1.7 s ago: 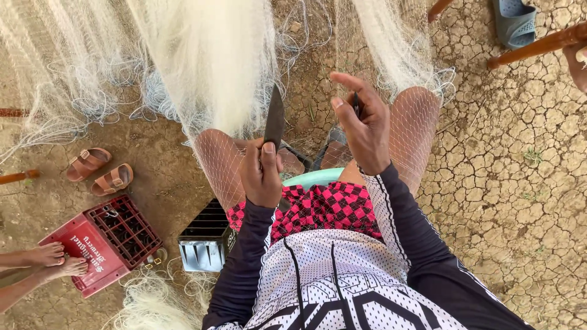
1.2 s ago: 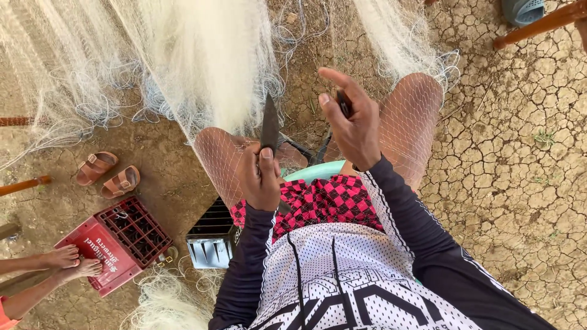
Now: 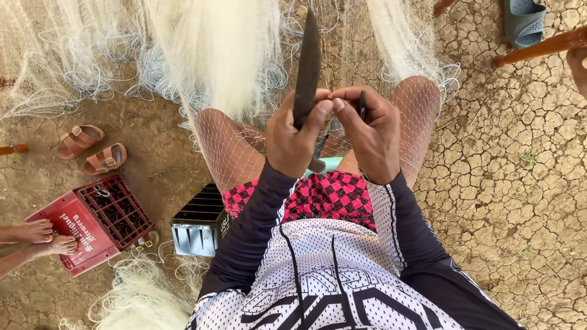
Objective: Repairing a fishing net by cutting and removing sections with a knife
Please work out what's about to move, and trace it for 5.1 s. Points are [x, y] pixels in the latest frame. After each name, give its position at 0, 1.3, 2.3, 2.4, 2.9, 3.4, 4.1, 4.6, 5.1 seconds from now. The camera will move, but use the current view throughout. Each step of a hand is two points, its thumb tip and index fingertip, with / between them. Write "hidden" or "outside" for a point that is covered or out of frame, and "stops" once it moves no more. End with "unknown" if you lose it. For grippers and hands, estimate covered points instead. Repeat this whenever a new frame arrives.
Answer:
large dark-bladed knife: [305, 96] [283, 93] [303, 86] [302, 88] [294, 86] [290, 96] [286, 96] [299, 110] [302, 108]
small black netting tool: [362, 106] [351, 107] [347, 124] [346, 124] [360, 112] [361, 118] [358, 120] [347, 142] [347, 143]
left hand: [327, 102]/[326, 93] [306, 107]/[299, 94] [303, 101]/[294, 66] [303, 103]/[294, 67] [307, 103]/[281, 62] [314, 105]/[312, 107] [313, 109]/[304, 99] [325, 117]/[307, 100] [300, 111]/[309, 112]
right hand: [334, 100]/[332, 97] [324, 94]/[315, 88] [325, 109]/[314, 97] [325, 110]/[316, 99] [329, 114]/[321, 85] [336, 112]/[334, 79] [333, 114]/[322, 101] [328, 138]/[319, 104] [331, 137]/[317, 105]

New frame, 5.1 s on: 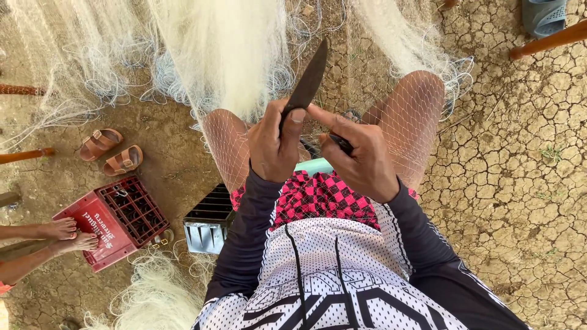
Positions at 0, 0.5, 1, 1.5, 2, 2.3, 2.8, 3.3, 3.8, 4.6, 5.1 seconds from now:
large dark-bladed knife: [295, 110] [291, 115] [295, 110] [245, 161] [198, 183] [188, 211] [206, 225] [215, 223] [220, 223] stops
small black netting tool: [341, 143] [350, 145] [345, 148] [334, 141] [324, 143] [317, 152] [315, 157] [291, 110] [261, 50] [261, 59] [261, 63]
white fishing net: [381, 66] [381, 67] [380, 67] [373, 67] [372, 68] [368, 71] [368, 71] [357, 68] [323, 48] [315, 49] [316, 48]
left hand: [293, 113]/[303, 113] [293, 119]/[303, 122] [292, 111]/[303, 121] [233, 148]/[258, 155] [190, 170]/[203, 167] [184, 192]/[167, 190] [211, 214]/[190, 214] [214, 216]/[197, 218] [219, 210]/[194, 217] [222, 209]/[199, 217] [224, 210]/[202, 217]
right hand: [325, 137]/[310, 107] [327, 138]/[311, 108] [326, 142]/[311, 113] [326, 134]/[321, 93] [312, 138]/[306, 108] [301, 150]/[292, 130] [299, 154]/[291, 137] [309, 123]/[304, 108] [243, 42]/[241, 31] [246, 50]/[241, 45] [242, 59]/[242, 57]

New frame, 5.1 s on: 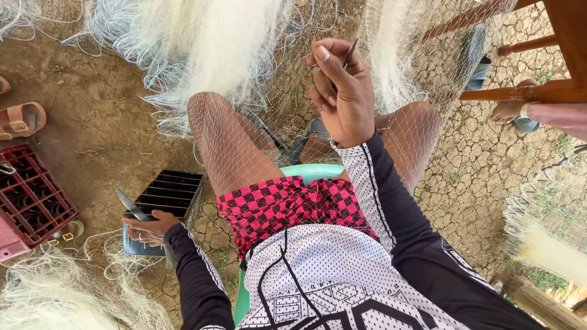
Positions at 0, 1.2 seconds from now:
small black netting tool: [343, 68] [352, 91]
right hand: [321, 55]/[319, 52] [330, 87]/[333, 83]

